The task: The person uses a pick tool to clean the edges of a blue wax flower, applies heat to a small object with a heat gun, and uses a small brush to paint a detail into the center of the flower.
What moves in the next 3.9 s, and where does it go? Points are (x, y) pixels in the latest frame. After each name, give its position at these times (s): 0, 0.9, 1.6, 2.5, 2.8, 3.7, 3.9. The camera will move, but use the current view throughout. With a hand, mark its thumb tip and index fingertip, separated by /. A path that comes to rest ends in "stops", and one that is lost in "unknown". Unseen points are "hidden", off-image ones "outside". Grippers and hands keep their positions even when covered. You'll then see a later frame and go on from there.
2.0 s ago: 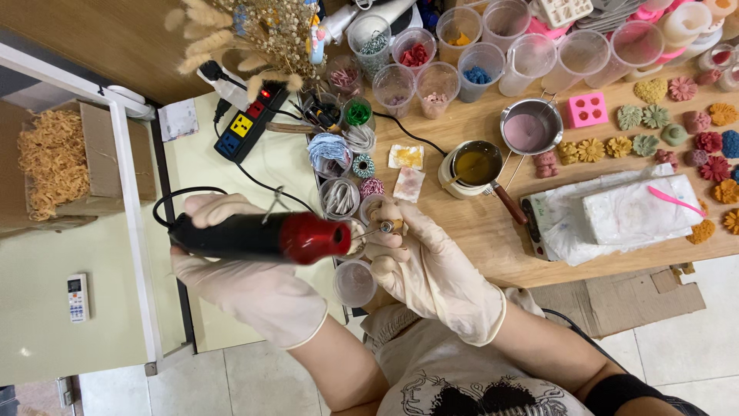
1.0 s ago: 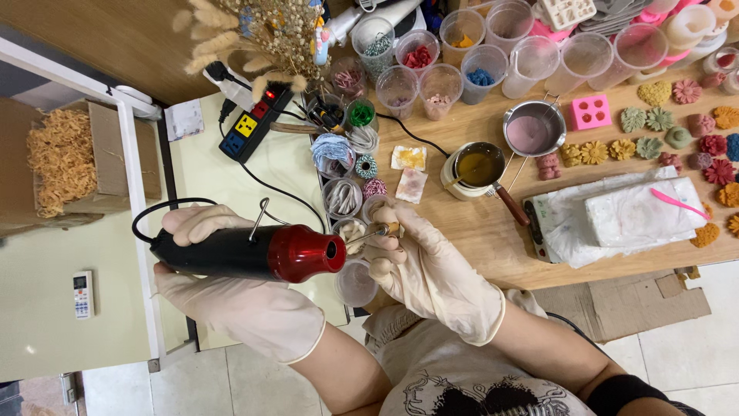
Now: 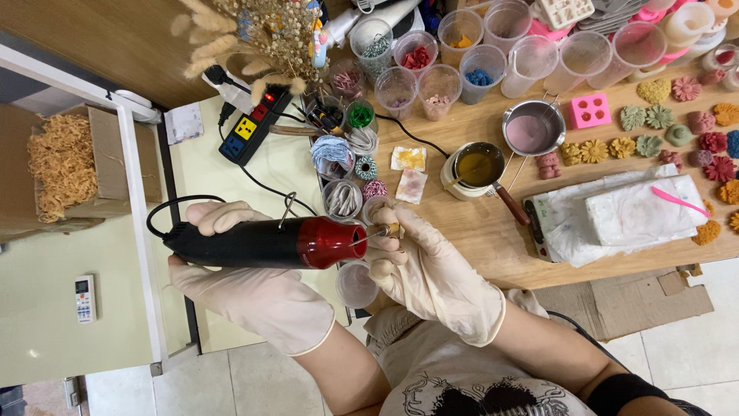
black and red heat gun: (266, 243) (272, 237) (271, 232) (251, 248) (249, 246) (240, 245) (235, 246)
left hand: (176, 240)/(189, 215) (179, 234)/(198, 208) (176, 232)/(200, 206) (160, 251)/(177, 236) (162, 245)/(173, 227) (150, 249)/(159, 231) (149, 245)/(159, 240)
right hand: (399, 208)/(388, 221) (400, 207)/(391, 219) (402, 208)/(393, 220) (403, 210)/(392, 219) (410, 204)/(396, 219) (415, 212)/(395, 227) (408, 230)/(392, 235)

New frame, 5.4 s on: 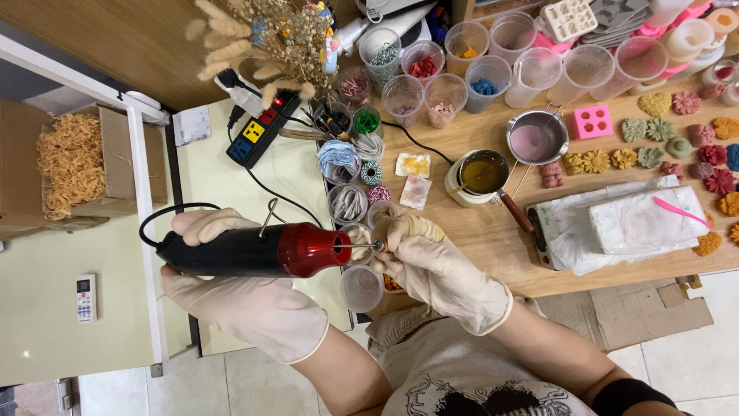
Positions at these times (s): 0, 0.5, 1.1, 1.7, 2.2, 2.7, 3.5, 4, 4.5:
black and red heat gun: (254, 251) (267, 247) (258, 248) (243, 255) (243, 255) (243, 258) (270, 231) (274, 244) (258, 248)
wooden-handled metal pick tool: (379, 245) (382, 246) (385, 245) (382, 243) (378, 242) (378, 245) (531, 224) outside outside
left hand: (166, 254)/(181, 232) (175, 251)/(189, 219) (167, 254)/(182, 220) (146, 261)/(156, 229) (141, 261)/(155, 231) (143, 269)/(159, 240) (229, 202)/(243, 211) (253, 213)/(236, 237) (313, 221)/(289, 220)
right hand: (407, 245)/(396, 245) (410, 244)/(397, 244) (413, 237)/(398, 240) (408, 223)/(388, 239) (409, 229)/(389, 241) (404, 237)/(391, 244) (548, 218)/(531, 219) outside outside

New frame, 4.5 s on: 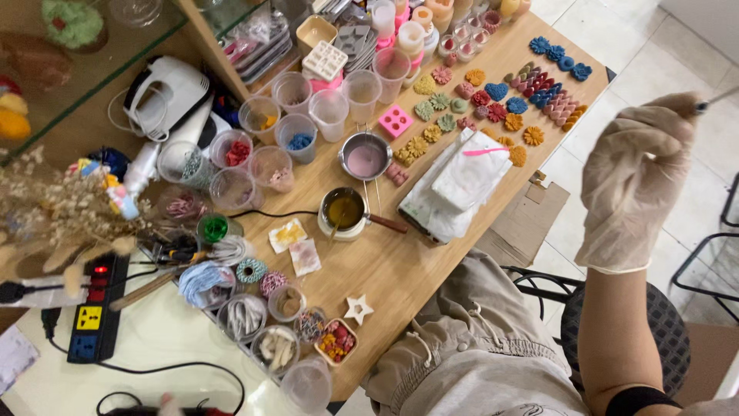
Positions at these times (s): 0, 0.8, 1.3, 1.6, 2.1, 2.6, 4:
black and red heat gun: (185, 411) hidden hidden hidden hidden (413, 200) (413, 200)
wooden-handled metal pick tool: (701, 107) outside outside outside outside outside outside
blue wax daisy flower: (539, 45) (539, 45) (523, 51) (543, 13) (531, 43) (543, 93) (555, 83)
left hand: (224, 344)/(199, 361) (534, 49)/(527, 33) (515, 63)/(520, 38) (545, 26)/(536, 14) (550, 59)/(518, 40) (563, 108)/(515, 81) (579, 96)/(528, 60)
right hand: (672, 123)/(681, 129) outside outside outside outside outside (602, 23)/(609, 34)

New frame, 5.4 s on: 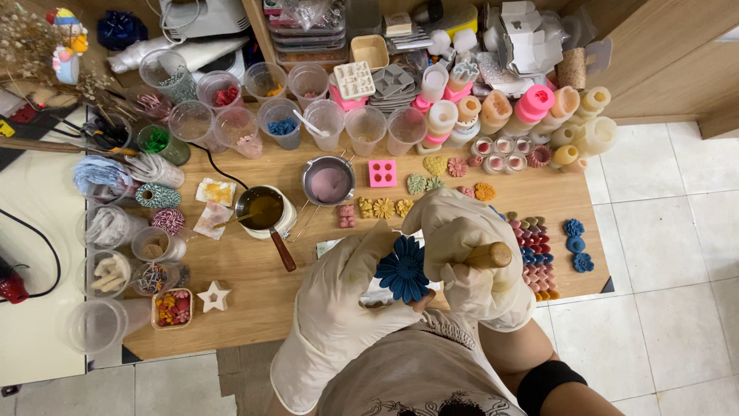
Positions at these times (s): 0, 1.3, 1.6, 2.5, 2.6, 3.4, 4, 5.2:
wooden-handled metal pick tool: (483, 257) (482, 257) (484, 257) (486, 256) (486, 257) (489, 256) (489, 257) (485, 226)
blue wax daisy flower: (404, 269) (405, 268) (405, 268) (406, 269) (407, 269) (407, 268) (408, 268) (409, 251)
left hand: (427, 295)/(393, 239) (426, 293)/(393, 233) (425, 296)/(390, 228) (429, 293)/(387, 226) (429, 293)/(385, 226) (434, 296)/(388, 225) (431, 295)/(387, 226) (443, 285)/(414, 219)
right hand: (444, 279)/(442, 277) (419, 285)/(446, 278) (432, 284)/(448, 276) (441, 268)/(447, 272) (447, 264)/(442, 263) (450, 276)/(451, 279) (446, 270)/(450, 276) (453, 238)/(442, 239)

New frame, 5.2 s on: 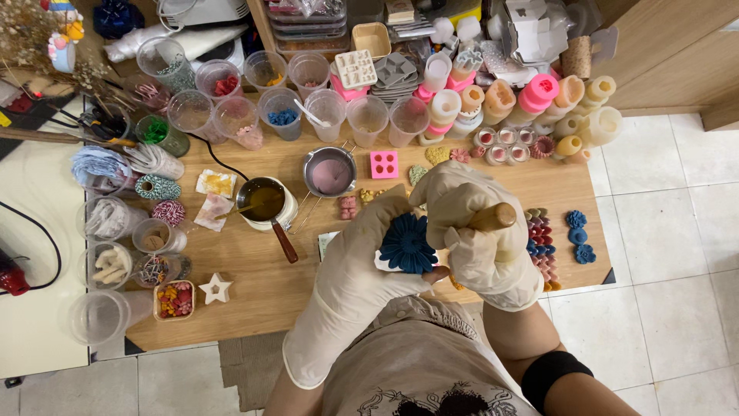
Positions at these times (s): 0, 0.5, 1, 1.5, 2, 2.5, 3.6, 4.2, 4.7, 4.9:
wooden-handled metal pick tool: (487, 218) (502, 217) (499, 235) (490, 250) (484, 250) (489, 250) (467, 252) (451, 243) (489, 237) (514, 239)
blue wax daisy flower: (408, 244) (415, 244) (415, 254) (416, 262) (416, 264) (418, 269) (414, 270) (408, 259) (410, 250) (412, 249)
left hand: (442, 278)/(414, 211) (430, 290)/(399, 209) (435, 283)/(414, 213) (435, 295)/(420, 212) (436, 300)/(421, 223) (440, 304)/(425, 229) (435, 305)/(414, 238) (432, 290)/(415, 212) (423, 283)/(414, 215) (417, 284)/(412, 213)
right hand: (454, 231)/(442, 232) (468, 221)/(456, 225) (439, 247)/(454, 251) (435, 237)/(454, 257) (430, 268)/(448, 260) (423, 280)/(466, 262) (408, 281)/(429, 248) (423, 258)/(427, 254) (450, 233)/(444, 240) (506, 257)/(460, 239)

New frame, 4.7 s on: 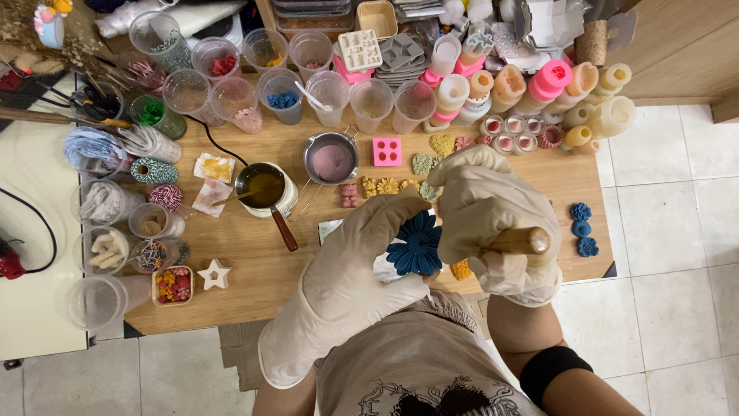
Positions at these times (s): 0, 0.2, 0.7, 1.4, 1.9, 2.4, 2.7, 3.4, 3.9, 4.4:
wooden-handled metal pick tool: (508, 242) (535, 245) (554, 240) (544, 215) (479, 239) (478, 236) (494, 199) (475, 236) (470, 234) (475, 221)
blue wax daisy flower: (416, 244) (418, 243) (412, 240) (338, 208) (352, 192) (354, 193) (356, 197) (358, 199) (363, 200) (367, 203)
left hand: (427, 279)/(421, 208) (422, 279)/(420, 205) (421, 269)/(414, 203) (292, 241)/(377, 176) (298, 209)/(387, 162) (305, 215)/(385, 160) (306, 218)/(387, 159) (315, 229)/(388, 161) (321, 236)/(388, 162) (336, 243)/(385, 165)
right hand: (468, 238)/(455, 239) (530, 267)/(473, 240) (654, 277)/(552, 253) (672, 223)/(565, 200) (539, 275)/(474, 247) (554, 266)/(483, 246) (571, 211)/(512, 198) (547, 280)/(490, 239) (536, 274)/(478, 243) (562, 230)/(499, 206)

